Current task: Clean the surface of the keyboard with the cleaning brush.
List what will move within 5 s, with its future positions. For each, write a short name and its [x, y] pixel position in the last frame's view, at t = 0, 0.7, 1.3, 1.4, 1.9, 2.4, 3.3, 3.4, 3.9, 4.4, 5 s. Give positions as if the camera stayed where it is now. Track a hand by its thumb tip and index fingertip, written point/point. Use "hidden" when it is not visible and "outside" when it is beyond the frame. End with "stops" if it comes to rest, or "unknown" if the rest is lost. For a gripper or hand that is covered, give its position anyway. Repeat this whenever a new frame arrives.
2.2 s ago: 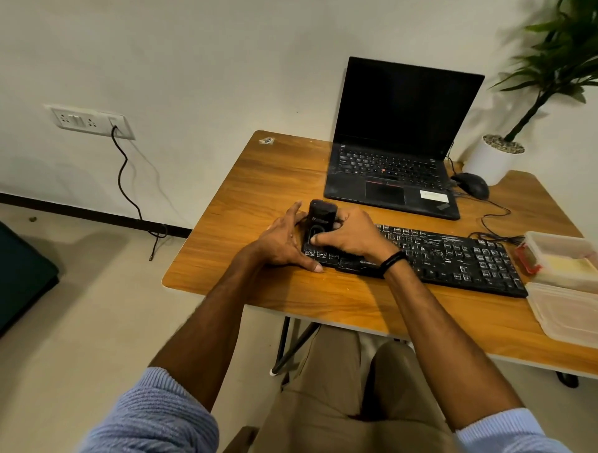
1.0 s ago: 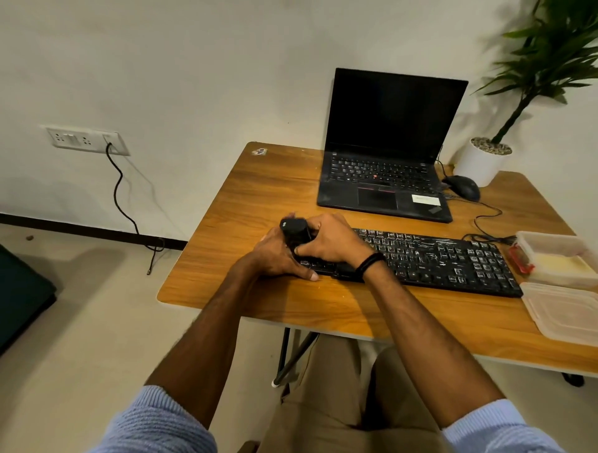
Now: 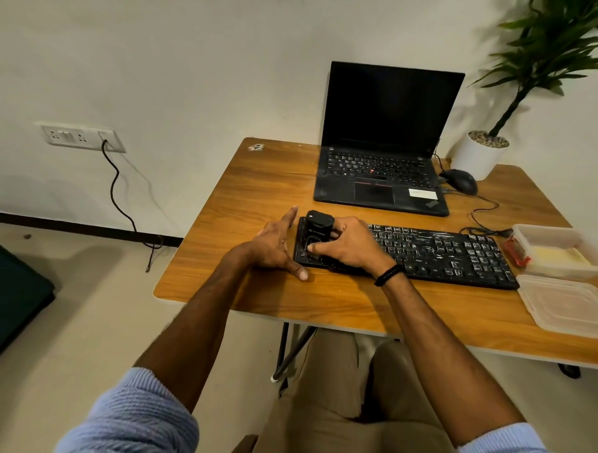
black cleaning brush: [319, 230] [313, 240] [327, 238] [330, 236] [336, 234] [356, 215] [341, 212] [330, 225] [320, 224] [348, 217] [332, 213]
left hand: [308, 278]/[295, 204] [308, 278]/[303, 209] [312, 275]/[304, 209] [312, 275]/[303, 209] [313, 275]/[303, 210] [330, 270]/[305, 205] [343, 265]/[304, 204] [342, 265]/[304, 204] [344, 266]/[307, 208] [345, 265]/[304, 204] [344, 266]/[303, 203]
right hand: [310, 248]/[314, 232] [306, 257]/[309, 243] [317, 255]/[320, 236] [321, 254]/[322, 235] [329, 250]/[332, 230] [345, 225]/[352, 209] [331, 228]/[335, 210] [328, 239]/[327, 220] [317, 238]/[321, 226] [342, 232]/[345, 215] [325, 226]/[329, 210]

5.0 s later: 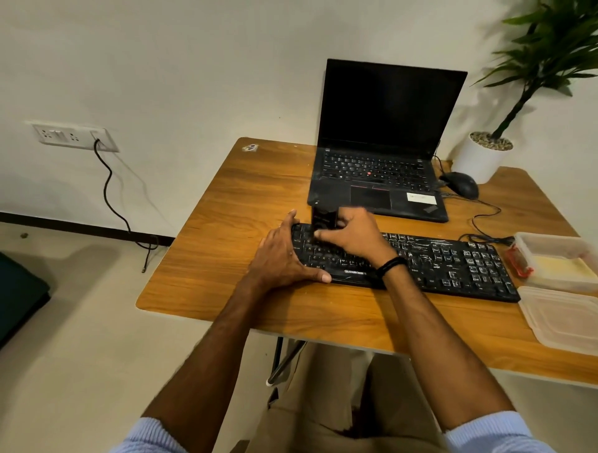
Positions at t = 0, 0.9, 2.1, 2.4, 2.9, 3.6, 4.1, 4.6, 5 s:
black cleaning brush: [324, 220] [302, 224] [308, 221] [324, 209] [322, 211] [350, 208] [333, 218] [345, 210] [346, 218]
left hand: [335, 278]/[294, 210] [335, 276]/[292, 209] [334, 276]/[292, 208] [332, 277]/[291, 209] [333, 276]/[291, 211] [349, 282]/[316, 224] [347, 286]/[305, 216] stops
right hand: [317, 234]/[321, 217] [299, 239]/[302, 226] [305, 236]/[308, 217] [317, 218]/[324, 207] [313, 224]/[320, 212] [340, 219]/[345, 203] [328, 230]/[330, 210] [337, 221]/[342, 204] [339, 231]/[341, 213]

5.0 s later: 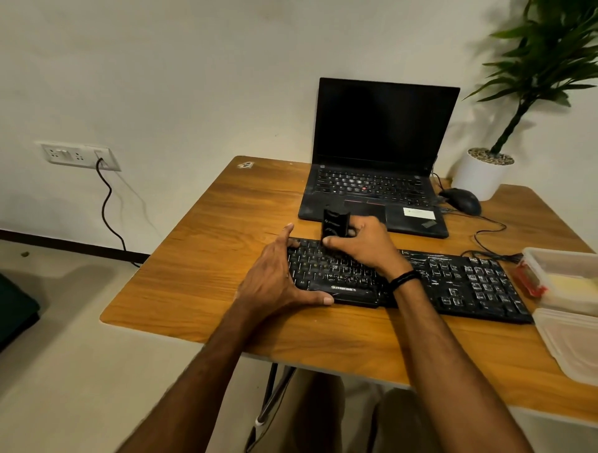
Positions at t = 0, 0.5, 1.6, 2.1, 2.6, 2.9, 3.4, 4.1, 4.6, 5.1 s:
black cleaning brush: [335, 228] [327, 222] [323, 229] [313, 253] [314, 261] [321, 261] [338, 261] [355, 282] [378, 284] [382, 283]
right hand: [326, 242]/[330, 224] [318, 235]/[322, 217] [313, 246]/[316, 227] [312, 272]/[306, 252] [314, 281]/[308, 262] [316, 280]/[316, 258] [330, 282]/[331, 262] [348, 304]/[348, 280] [370, 307]/[373, 286] [372, 304]/[376, 283]

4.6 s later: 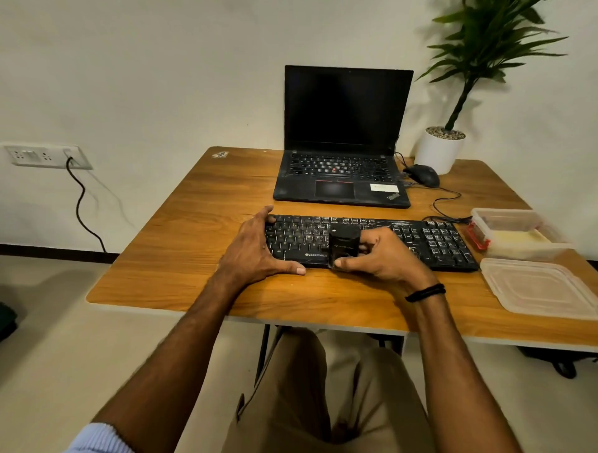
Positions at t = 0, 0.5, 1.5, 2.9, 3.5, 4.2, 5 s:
black cleaning brush: [344, 245] [347, 243] [327, 232] [304, 219] [295, 220] [318, 212] [304, 198]
left hand: [306, 270]/[271, 205] [305, 270]/[272, 205] [313, 259]/[281, 204] [309, 255]/[278, 200] stops
right hand: [338, 266]/[339, 247] [340, 263]/[342, 244] [318, 247]/[320, 227] [300, 235]/[298, 218] [290, 236]/[289, 221] [314, 228]/[311, 212] [294, 212]/[297, 200]

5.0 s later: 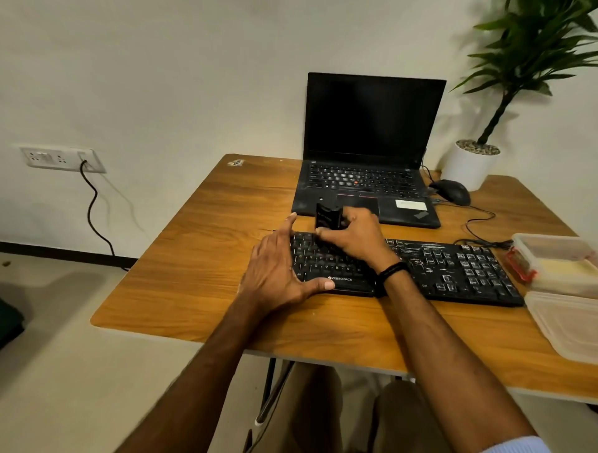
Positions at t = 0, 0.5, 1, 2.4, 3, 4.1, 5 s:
black cleaning brush: [328, 218] [316, 215] [312, 213] [355, 199] [340, 213] [339, 224] [361, 208]
left hand: [334, 280]/[290, 212] [334, 277]/[289, 209] [333, 277]/[284, 204] [333, 272]/[291, 205] [343, 276]/[303, 207] stops
right hand: [317, 232]/[321, 219] [304, 233]/[306, 217] [301, 228]/[304, 213] [343, 208]/[354, 193] [330, 227]/[335, 213] [335, 237]/[334, 218] [352, 215]/[358, 199]

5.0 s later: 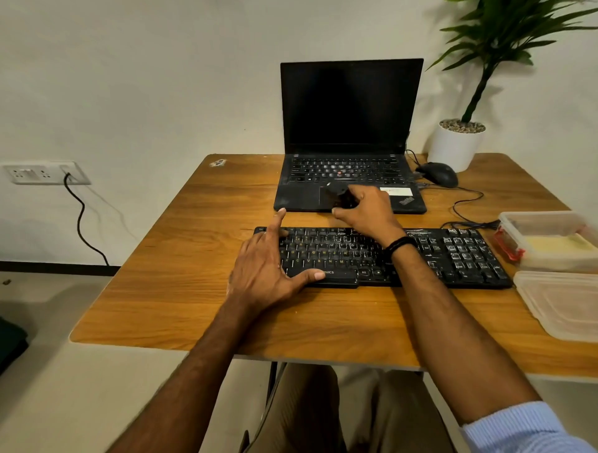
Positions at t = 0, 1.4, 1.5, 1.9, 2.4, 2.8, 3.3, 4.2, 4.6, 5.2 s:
black cleaning brush: [341, 199] [327, 210] [323, 214] [311, 238] [306, 221] [290, 233] [297, 222] [312, 230] [306, 231] [299, 237]
left hand: [321, 269]/[277, 205] [322, 270]/[280, 206] [322, 270]/[280, 207] [322, 269]/[278, 205] [322, 269]/[276, 203] [323, 271]/[268, 200] [324, 271]/[266, 198] [321, 270]/[272, 199] stops
right hand: [332, 207]/[337, 190] [316, 227]/[322, 215] [315, 230]/[319, 216] [307, 257]/[304, 242] [298, 234]/[304, 221] [285, 253]/[285, 239] [290, 235]/[295, 224] [308, 247]/[306, 234] [300, 249]/[300, 232] [296, 259]/[290, 237]

